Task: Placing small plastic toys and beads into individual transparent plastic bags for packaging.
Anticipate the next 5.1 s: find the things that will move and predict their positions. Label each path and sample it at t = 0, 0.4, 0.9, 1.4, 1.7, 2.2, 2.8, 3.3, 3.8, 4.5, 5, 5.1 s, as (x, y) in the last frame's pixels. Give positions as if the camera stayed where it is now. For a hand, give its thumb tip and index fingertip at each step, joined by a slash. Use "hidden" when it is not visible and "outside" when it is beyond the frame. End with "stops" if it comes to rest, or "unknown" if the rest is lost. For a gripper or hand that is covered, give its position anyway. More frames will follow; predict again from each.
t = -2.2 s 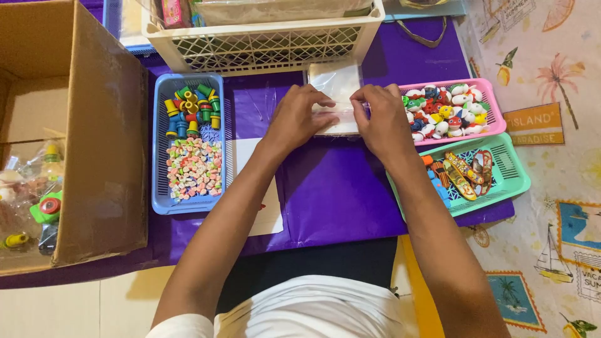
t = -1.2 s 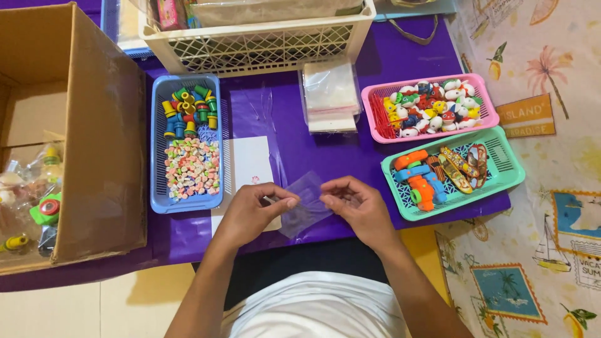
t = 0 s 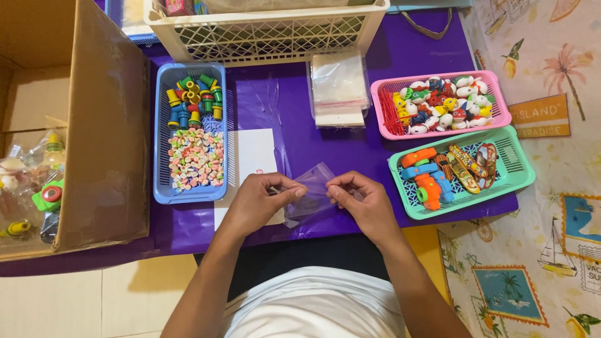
small clear plastic bag: (311, 193) (310, 200) (308, 200) (322, 191) (329, 186) (328, 187) (316, 169) (317, 168) (318, 172) (318, 160) stops
left hand: (305, 191)/(305, 187) (308, 190)/(308, 186) (311, 194)/(311, 188) (314, 191)/(322, 182) (318, 191)/(324, 187) (310, 184)/(320, 182) (290, 181)/(307, 182) (320, 199)/(319, 187) (314, 185)/(312, 183) (326, 182)/(322, 180) (321, 178)/(318, 176) (321, 177)/(318, 175)
right hand: (330, 188)/(327, 186) (327, 194)/(330, 188) (324, 199)/(319, 195) (337, 193)/(326, 186) (346, 185)/(333, 179) (346, 183)/(332, 177) (334, 191)/(326, 184) (330, 195)/(325, 189) (334, 198)/(325, 192) (339, 207)/(320, 192) (335, 206)/(315, 194) (336, 205)/(318, 188)

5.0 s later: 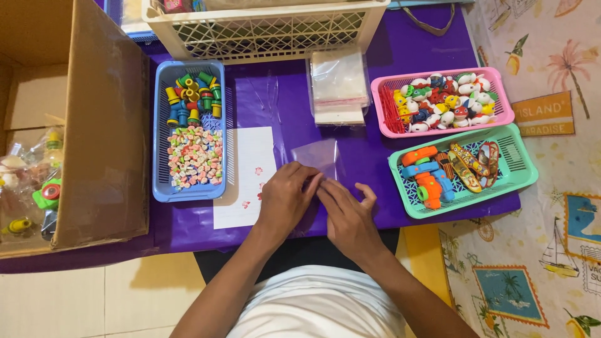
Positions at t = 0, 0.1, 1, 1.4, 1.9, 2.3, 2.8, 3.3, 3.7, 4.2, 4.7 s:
small clear plastic bag: (316, 160) (317, 157) (319, 162) (321, 163) (318, 170) (323, 182) (326, 190) (328, 174) (324, 173) (308, 168) (308, 168)
orange toy camera with green lens: (428, 191) (428, 191) (428, 191) (428, 191) (428, 191) (428, 191) (428, 191) (427, 189) (432, 186) (318, 193) (226, 227)
left hand: (320, 176)/(317, 174) (320, 175)/(317, 173) (327, 184)/(323, 182) (328, 187)/(322, 185) (313, 231)/(327, 171) (309, 218)/(336, 168) (319, 214)/(337, 172) (324, 210)/(330, 152) (318, 211)/(326, 148) (321, 211)/(319, 171) (228, 244)/(211, 214)
right hand: (335, 204)/(314, 192) (336, 204)/(317, 186) (332, 201)/(312, 180) (333, 202)/(312, 182) (324, 207)/(307, 193) (330, 211)/(300, 197) (364, 208)/(339, 203) (421, 197)/(437, 192) (432, 196)/(445, 189) (320, 203)/(323, 179) (241, 233)/(237, 210)

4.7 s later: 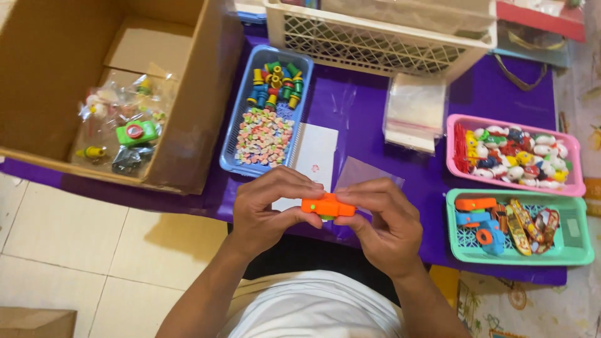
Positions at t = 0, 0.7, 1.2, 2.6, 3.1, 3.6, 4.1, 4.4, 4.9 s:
orange toy camera with green lens: (328, 207) (320, 208) (337, 210) (383, 226) (387, 231) (391, 216) (391, 216) (382, 210) (387, 214)
left hand: (323, 223)/(321, 191) (319, 218)/(315, 199) (334, 214)/(336, 201) (370, 228)/(378, 211) (373, 226)/(382, 216) (378, 238)/(379, 190) (379, 234)/(381, 195) (369, 213)/(372, 195) (380, 226)/(381, 207)
right hand: (339, 217)/(341, 196) (339, 216)/(336, 201) (341, 224)/(344, 204) (397, 239)/(393, 216) (402, 240)/(399, 226) (400, 235)/(402, 227) (396, 230)/(398, 232) (390, 235)/(388, 236) (390, 227)/(401, 216)

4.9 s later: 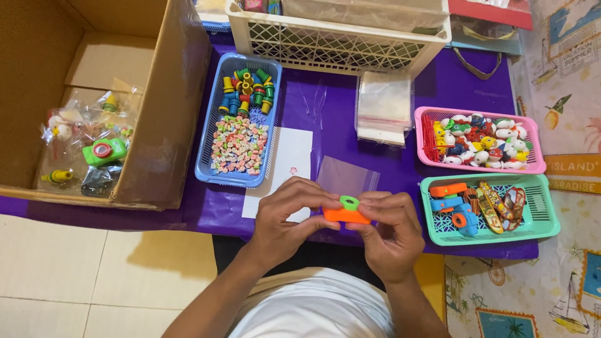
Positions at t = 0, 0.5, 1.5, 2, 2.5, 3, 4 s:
orange toy camera with green lens: (347, 211) (350, 202) (346, 216) (347, 223) (349, 221) (352, 223) (347, 206)
left hand: (341, 224)/(339, 205) (344, 234)/(336, 180) (341, 220)/(342, 202) (337, 224)/(345, 213) (340, 228)/(346, 213) (339, 228)/(344, 213) (339, 219)/(339, 190)
right hand: (352, 223)/(361, 210) (358, 215)/(359, 225) (349, 224)/(354, 208) (350, 241)/(358, 211) (360, 225)/(359, 217) (348, 234)/(354, 218) (352, 224)/(367, 197)

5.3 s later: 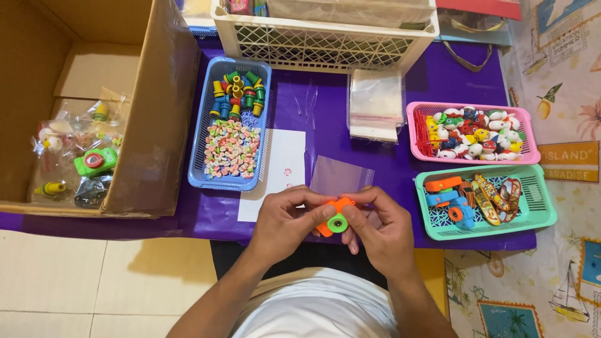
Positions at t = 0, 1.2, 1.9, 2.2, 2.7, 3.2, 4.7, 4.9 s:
orange toy camera with green lens: (335, 218) (346, 211) (342, 212) (344, 213) (345, 211) (352, 213) (386, 191) (375, 197)
left hand: (333, 208)/(335, 203) (335, 218)/(335, 197) (331, 215)/(335, 200) (333, 216)/(335, 200) (330, 214)/(336, 198) (338, 218)/(348, 204) (350, 195)/(353, 180) (357, 203)/(357, 182)
right hand: (346, 209)/(344, 204) (340, 230)/(359, 197) (350, 225)/(345, 206) (348, 227)/(351, 208) (343, 227)/(350, 210) (361, 226)/(364, 203) (398, 184)/(402, 164) (385, 188)/(382, 172)

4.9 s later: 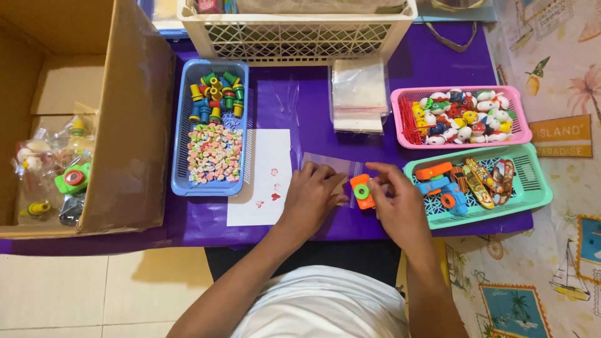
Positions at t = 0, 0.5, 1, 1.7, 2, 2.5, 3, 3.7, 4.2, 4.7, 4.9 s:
orange toy camera with green lens: (362, 192) (361, 193) (357, 195) (354, 199) (350, 196) (344, 187) (339, 186) (334, 185) (333, 179) stops
left hand: (346, 198)/(344, 177) (341, 195)/(337, 179) (338, 188)/(335, 184) (341, 192)/(342, 188) (341, 193)/(341, 189) (338, 190)/(339, 182) (341, 201)/(341, 178) (325, 199)/(312, 157) (326, 193)/(325, 153) (339, 191)/(334, 169) (340, 192)/(326, 172)
right hand: (371, 182)/(367, 165) (371, 182)/(370, 173) (364, 184)/(360, 175) (354, 219)/(354, 191) (352, 213)/(353, 182) (339, 204)/(355, 187) (339, 200)/(360, 189) (349, 194)/(349, 185) (350, 197)/(349, 187) (348, 198)/(351, 190) (353, 194)/(358, 188)

